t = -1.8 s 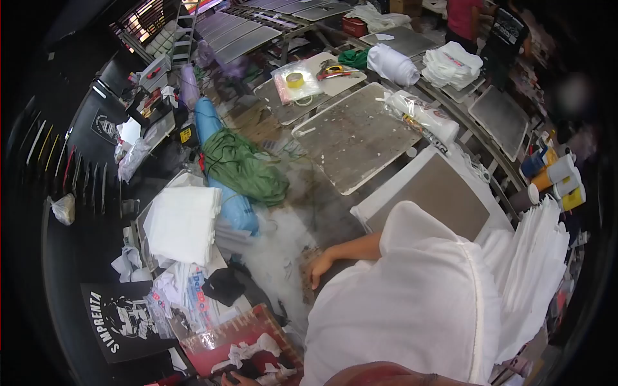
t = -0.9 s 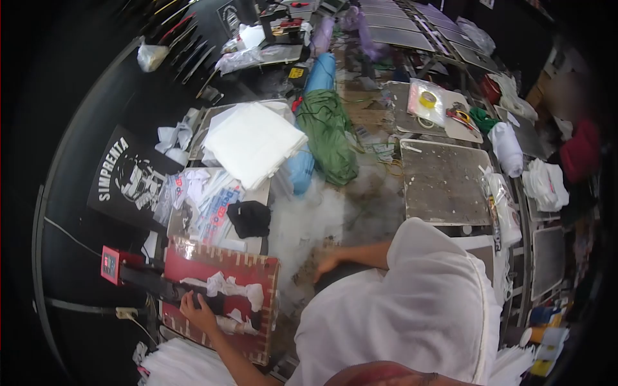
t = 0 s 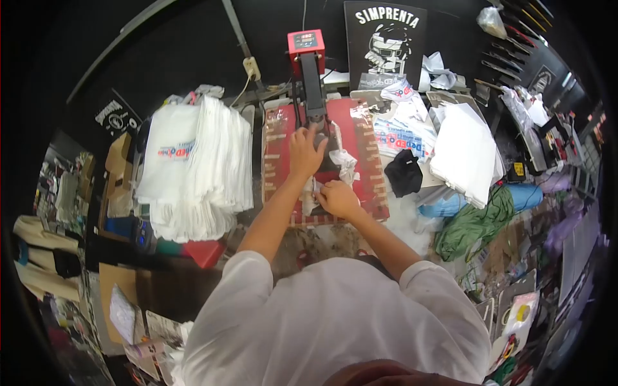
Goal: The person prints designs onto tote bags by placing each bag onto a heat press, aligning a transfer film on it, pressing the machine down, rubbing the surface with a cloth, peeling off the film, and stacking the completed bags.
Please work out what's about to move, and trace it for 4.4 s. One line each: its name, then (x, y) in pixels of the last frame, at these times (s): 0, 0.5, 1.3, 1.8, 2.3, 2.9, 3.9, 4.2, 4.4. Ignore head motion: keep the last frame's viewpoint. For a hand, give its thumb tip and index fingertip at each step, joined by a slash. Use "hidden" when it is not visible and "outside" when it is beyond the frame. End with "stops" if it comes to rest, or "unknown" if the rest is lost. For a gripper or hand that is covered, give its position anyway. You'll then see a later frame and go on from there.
red heat press lid with lever handle: (323, 162) (324, 163) (314, 111) stops
white tote bag: hidden hidden hidden (294, 219) (285, 214) (274, 193) stops
left hand: (326, 141)/(315, 127) (320, 136)/(307, 144) (303, 259)/(304, 250) (312, 238)/(310, 216) stops
right hand: (317, 195)/(325, 196) (318, 201)/(327, 205) (312, 264)/(313, 258) (325, 237)/(320, 220) (327, 230)/(324, 216) (295, 170)/(297, 167) (292, 181)/(293, 175) (291, 178)/(293, 173) (300, 170)/(304, 167)

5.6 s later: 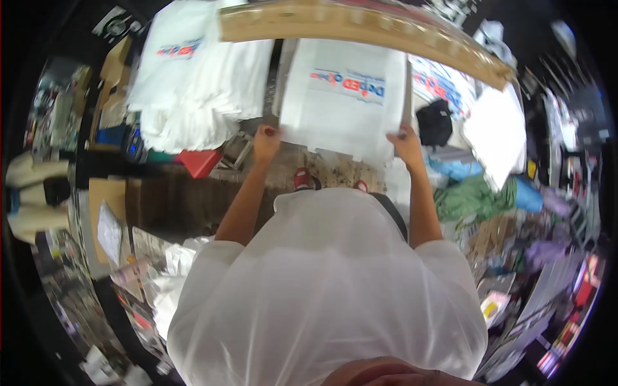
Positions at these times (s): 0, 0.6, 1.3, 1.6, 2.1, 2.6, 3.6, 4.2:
white tote bag: (343, 96) (251, 69) (169, 60) (178, 62) (182, 46) stops
white tote bag: (497, 133) (497, 133) (497, 133) (497, 133) (497, 133) (497, 133) (510, 141) (507, 138)
left hand: (287, 131)/(277, 131) (191, 52)/(182, 49) (134, 94)/(135, 100) (146, 96)/(133, 106) (186, 75)/(191, 73) (315, 143)/(326, 135) (480, 161)/(478, 156) (467, 176)/(477, 171)
right hand: (389, 136)/(399, 127) (289, 115)/(293, 95) (186, 65)/(201, 54) (195, 75)/(209, 62) (359, 145)/(361, 138) (452, 154)/(450, 154) (527, 142)/(526, 139) (481, 167)/(482, 164)

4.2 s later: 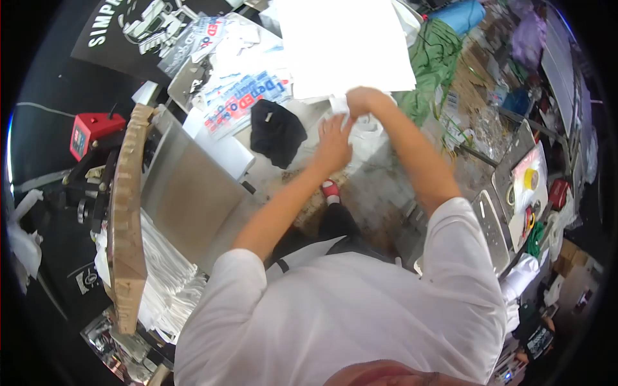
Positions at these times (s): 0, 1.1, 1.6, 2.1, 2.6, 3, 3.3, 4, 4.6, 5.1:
white tote bag: (346, 43) (329, 160) (308, 259) (241, 222) (199, 231) (201, 223) (203, 225) (203, 226) (202, 222) (206, 215)
left hand: (350, 145)/(353, 127) (305, 192)/(302, 183) (238, 222)/(244, 202) (200, 243)/(196, 228) (182, 258)/(183, 256) (195, 259)/(192, 258) (197, 257)/(193, 257) (195, 258)/(190, 258) (193, 258)/(190, 259) (230, 275)/(234, 270)
right hand: (354, 116)/(355, 106) (344, 197)/(356, 184) (352, 294)/(362, 257) (308, 222)/(304, 199) (213, 201)/(220, 179) (231, 198)/(234, 178) (227, 201)/(231, 182) (233, 202)/(239, 187) (241, 197)/(247, 185) (239, 199)/(244, 191)

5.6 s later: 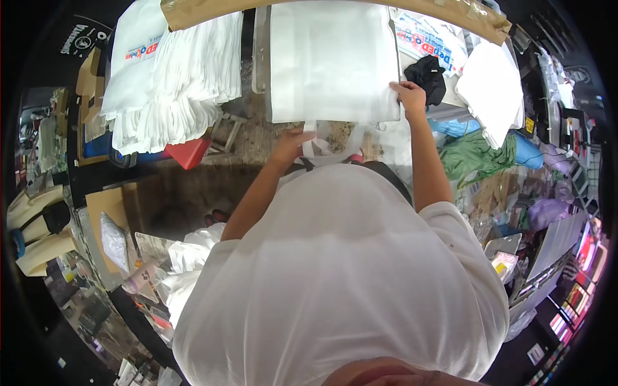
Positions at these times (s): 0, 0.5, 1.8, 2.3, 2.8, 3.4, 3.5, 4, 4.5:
red heat press lid with lever handle: outside outside hidden hidden (350, 19) (356, 43) (355, 38) (349, 36) (347, 26)
white tote bag: (334, 64) (334, 66) hidden hidden (334, 87) hidden hidden hidden hidden
transfer film with printed logo: hidden hidden hidden hidden hidden (426, 44) (426, 44) (421, 36) outside
left hand: (315, 134)/(318, 134) (213, 117)/(220, 119) unknown

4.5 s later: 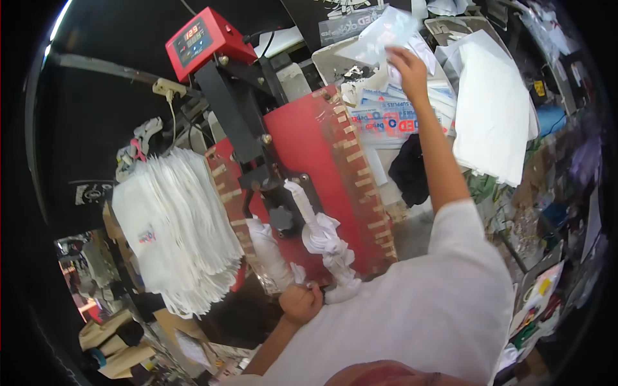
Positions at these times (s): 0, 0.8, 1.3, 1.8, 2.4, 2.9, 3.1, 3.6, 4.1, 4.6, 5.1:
red heat press lid with lever handle: (299, 188) (293, 253) stops
transfer film with printed logo: (381, 41) (336, 348) (400, 382) (408, 348) (334, 306) (317, 264) (301, 234) (307, 193) (302, 207) stops
left hand: (315, 285)/(311, 296) (326, 367)/(307, 341) (372, 376)/(386, 366) (348, 339)/(352, 337) (294, 311)/(301, 308) (284, 276)/(279, 271) (265, 253)/(263, 248) (298, 239)/(285, 222) (289, 251)/(266, 244) (325, 260)/(306, 243) (325, 257)/(305, 240)
right hand: (395, 59)/(390, 52) (358, 337)/(361, 329) (446, 376)/(457, 367) (463, 331)/(471, 313) (389, 293)/(387, 285) (359, 252)/(363, 241) (348, 220)/(353, 209) (348, 189)/(352, 184) (344, 199)/(350, 192) (344, 198)/(350, 192) (415, 164)/(417, 154)

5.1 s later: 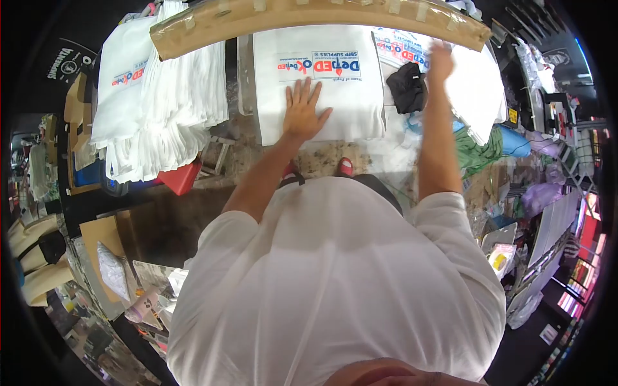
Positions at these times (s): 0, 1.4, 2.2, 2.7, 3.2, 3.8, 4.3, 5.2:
red heat press lid with lever handle: (319, 14) (331, 18) hidden hidden hidden (307, 56) stops

